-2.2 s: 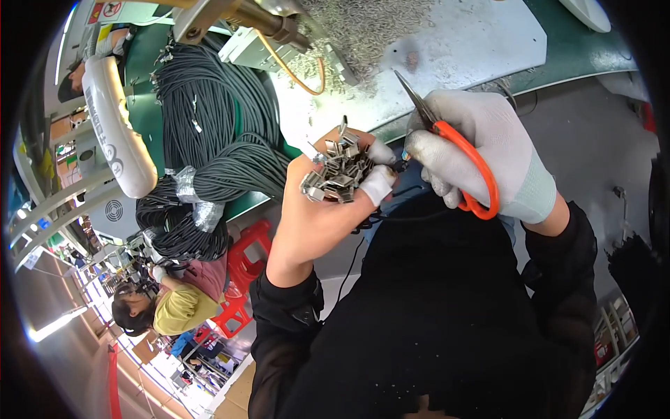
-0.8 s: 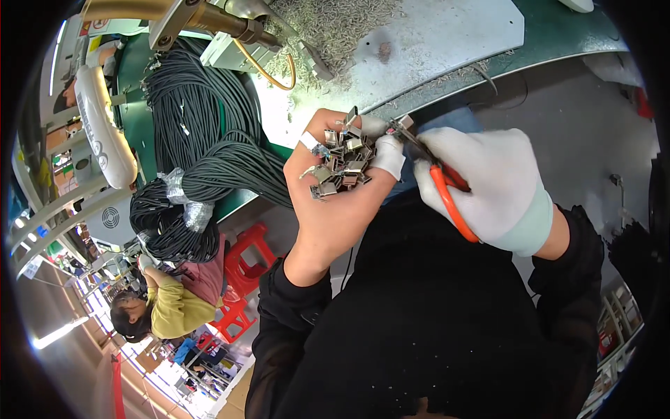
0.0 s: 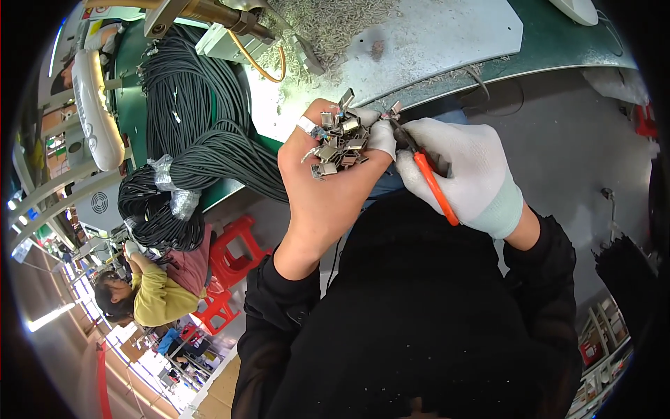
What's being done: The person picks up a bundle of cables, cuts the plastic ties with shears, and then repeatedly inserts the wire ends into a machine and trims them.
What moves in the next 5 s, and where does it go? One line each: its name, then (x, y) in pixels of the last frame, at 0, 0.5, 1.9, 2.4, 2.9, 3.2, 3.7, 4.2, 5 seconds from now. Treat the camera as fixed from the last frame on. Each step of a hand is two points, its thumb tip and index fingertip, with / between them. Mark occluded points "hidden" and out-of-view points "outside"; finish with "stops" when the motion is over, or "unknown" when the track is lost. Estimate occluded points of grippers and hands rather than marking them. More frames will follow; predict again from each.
orange-handled shears: (421, 162) (402, 162) (331, 34) (329, 31) (383, 105) (413, 119) (481, 114) (411, 156) (405, 153)
bundle of black cables with metal connectors: (339, 141) (304, 126) (255, 75) (251, 69) (299, 140) (315, 141) (355, 128) (318, 130) (298, 121)
left hand: (381, 137)/(361, 123) (341, 135)/(337, 124) (292, 65)/(286, 67) (289, 61)/(290, 62) (336, 155)/(336, 125) (359, 155)/(351, 117) (399, 160)/(403, 131) (369, 128)/(347, 112) (340, 118)/(329, 110)
right hand: (408, 161)/(408, 142) (383, 166)/(379, 168) (302, 55)/(324, 55) (298, 41)/(326, 56) (360, 96)/(371, 84) (389, 121)/(403, 120) (452, 124)/(456, 146) (414, 143)/(417, 128) (388, 148)/(401, 141)

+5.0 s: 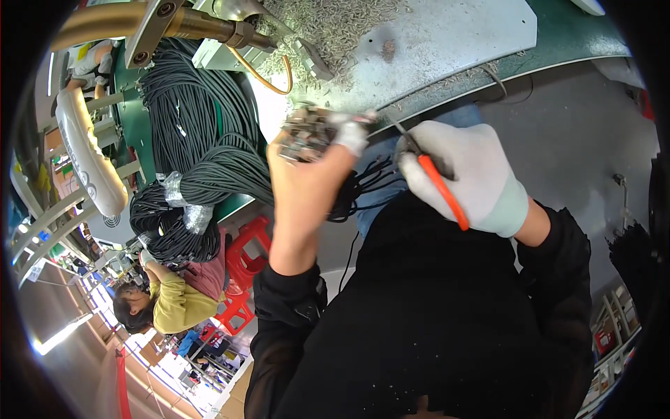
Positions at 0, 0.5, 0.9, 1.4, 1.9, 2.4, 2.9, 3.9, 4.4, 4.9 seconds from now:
orange-handled shears: (426, 164) (340, 36) (339, 35) (334, 32) (451, 62) (449, 117) (431, 166) (447, 179) (429, 170) (355, 48)
bundle of black cables with metal connectors: (311, 134) (257, 79) (254, 84) (256, 85) (262, 140) (343, 158) (348, 146) (355, 171) (322, 143) (259, 89)
left hand: (356, 129)/(344, 120) (289, 73)/(288, 67) (300, 74)/(294, 79) (297, 74)/(292, 79) (299, 134)/(300, 122) (384, 161)/(377, 138) (393, 150)/(379, 128) (408, 147)/(390, 120) (379, 143)/(364, 122) (285, 79)/(287, 73)
right hand: (408, 160)/(422, 151) (305, 42)/(338, 59) (301, 51)/(337, 61) (302, 50)/(338, 63) (410, 58)/(426, 55) (426, 136)/(418, 143) (427, 150)/(427, 121) (422, 186)/(433, 172) (410, 171)/(405, 157) (322, 54)/(351, 66)

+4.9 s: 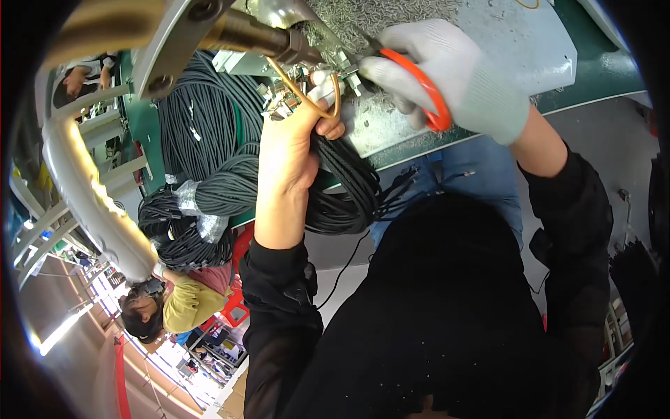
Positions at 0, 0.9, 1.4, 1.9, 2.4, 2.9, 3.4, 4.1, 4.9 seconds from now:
orange-handled shears: (403, 65) (386, 50) (464, 88) (483, 198) (472, 220) (522, 158) (509, 180) (473, 213) (467, 208)
bundle of black cables with metal connectors: (288, 96) (291, 100) (280, 135) (339, 192) (350, 192) (383, 206) (426, 229) (385, 206) (400, 204)
left hand: (317, 88)/(319, 81) (328, 87)/(321, 93) (320, 123)/(327, 121) (387, 186)/(386, 161) (396, 190)/(387, 159) (424, 204)/(413, 171) (439, 216)/(440, 191) (432, 199)/(416, 179) (439, 191)/(420, 186)
right hand: (368, 68)/(395, 83) (376, 106)/(381, 67) (422, 107)/(439, 122) (457, 189)/(442, 188) (446, 228)/(447, 248) (495, 152)/(502, 160) (485, 187)/(482, 201) (471, 190)/(479, 168) (466, 191)/(472, 172)

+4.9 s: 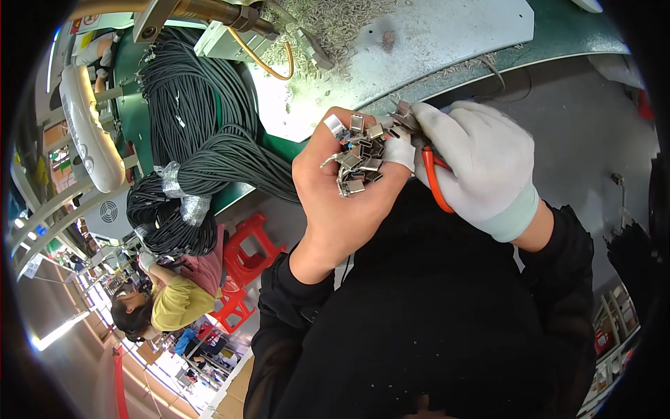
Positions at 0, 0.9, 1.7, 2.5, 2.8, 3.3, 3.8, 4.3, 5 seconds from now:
orange-handled shears: (428, 157) (342, 29) (338, 23) (498, 74) (451, 126) (459, 143) (452, 118) (342, 21) (340, 23)
bundle of black cables with metal connectors: (358, 155) (261, 68) (257, 68) (296, 139) (284, 155) (384, 150) (328, 182) (262, 76) (257, 73)
left hand: (397, 141)/(375, 135) (293, 63)/(293, 66) (296, 56)/(293, 65) (335, 130)/(319, 118) (330, 144)/(314, 126) (405, 147)/(404, 129) (363, 158)/(361, 142) (292, 63)/(296, 61) (297, 63)/(298, 76)
right hand: (426, 141)/(427, 119) (308, 29)/(333, 48) (305, 37)/(337, 57) (474, 78)/(480, 72) (440, 122)/(443, 108) (453, 143)/(458, 134) (417, 131)/(431, 146) (308, 30)/(337, 45) (309, 39)/(335, 50)

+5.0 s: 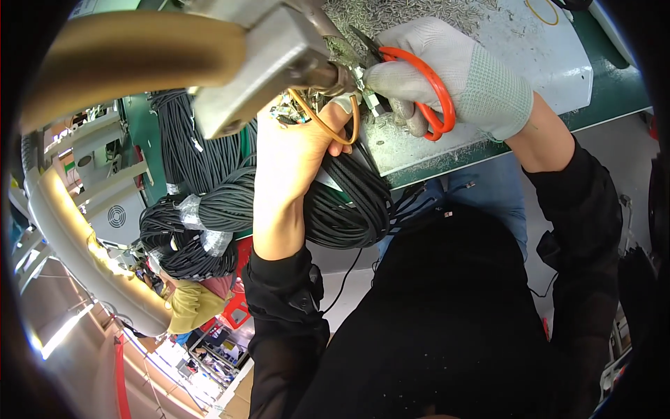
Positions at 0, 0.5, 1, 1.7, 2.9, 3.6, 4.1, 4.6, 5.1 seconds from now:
orange-handled shears: (406, 63) (404, 59) (470, 242) (498, 249) (478, 249) (462, 250) (468, 221) (431, 74) (427, 211)
bundle of black cables with metal connectors: (295, 108) (296, 104) (395, 203) (408, 219) (390, 248) (380, 240) (340, 184) (299, 107) (325, 190)
left hand: (346, 101)/(345, 116) (345, 102)/(345, 113) (426, 216)/(415, 197) (444, 240)/(454, 214) (448, 223)/(429, 206) (432, 224)/(406, 217) (373, 182)/(359, 173) (339, 106)/(342, 109) (374, 180)/(367, 169)
right hand: (367, 78)/(395, 95) (366, 81)/(390, 92) (468, 215)/(468, 186) (482, 226)/(492, 216) (471, 233)/(481, 218) (454, 234)/(462, 217) (445, 221)/(446, 214) (402, 78)/(415, 92) (427, 203)/(426, 173)

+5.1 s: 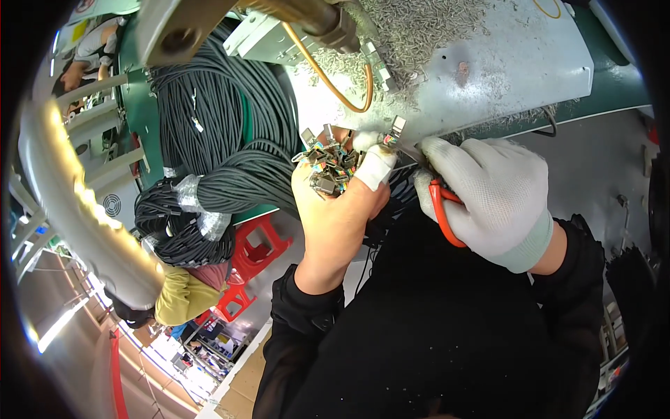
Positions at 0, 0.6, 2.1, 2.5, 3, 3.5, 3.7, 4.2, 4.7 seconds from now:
orange-handled shears: (435, 189) (432, 191) (415, 48) (466, 64) (498, 179) (471, 223) (482, 238) (468, 208) (494, 129)
bundle of black cables with metal connectors: (333, 164) (341, 175) (309, 100) (284, 107) (385, 216) (379, 208) (379, 207) (396, 197) (297, 115)
left hand: (383, 154)/(376, 145) (389, 165)/(381, 151) (358, 76)/(342, 92) (330, 94)/(338, 108) (427, 211)/(425, 179) (436, 196)/(415, 180) (436, 194)/(409, 182) (442, 190)/(422, 176) (340, 112)/(342, 93)
right hand: (434, 181)/(435, 150) (442, 176)/(444, 151) (378, 61)/(398, 75) (444, 71)/(451, 77) (468, 196)/(471, 205) (472, 204)/(478, 187) (462, 241)/(468, 223) (470, 188)/(475, 181) (470, 143)/(481, 152)

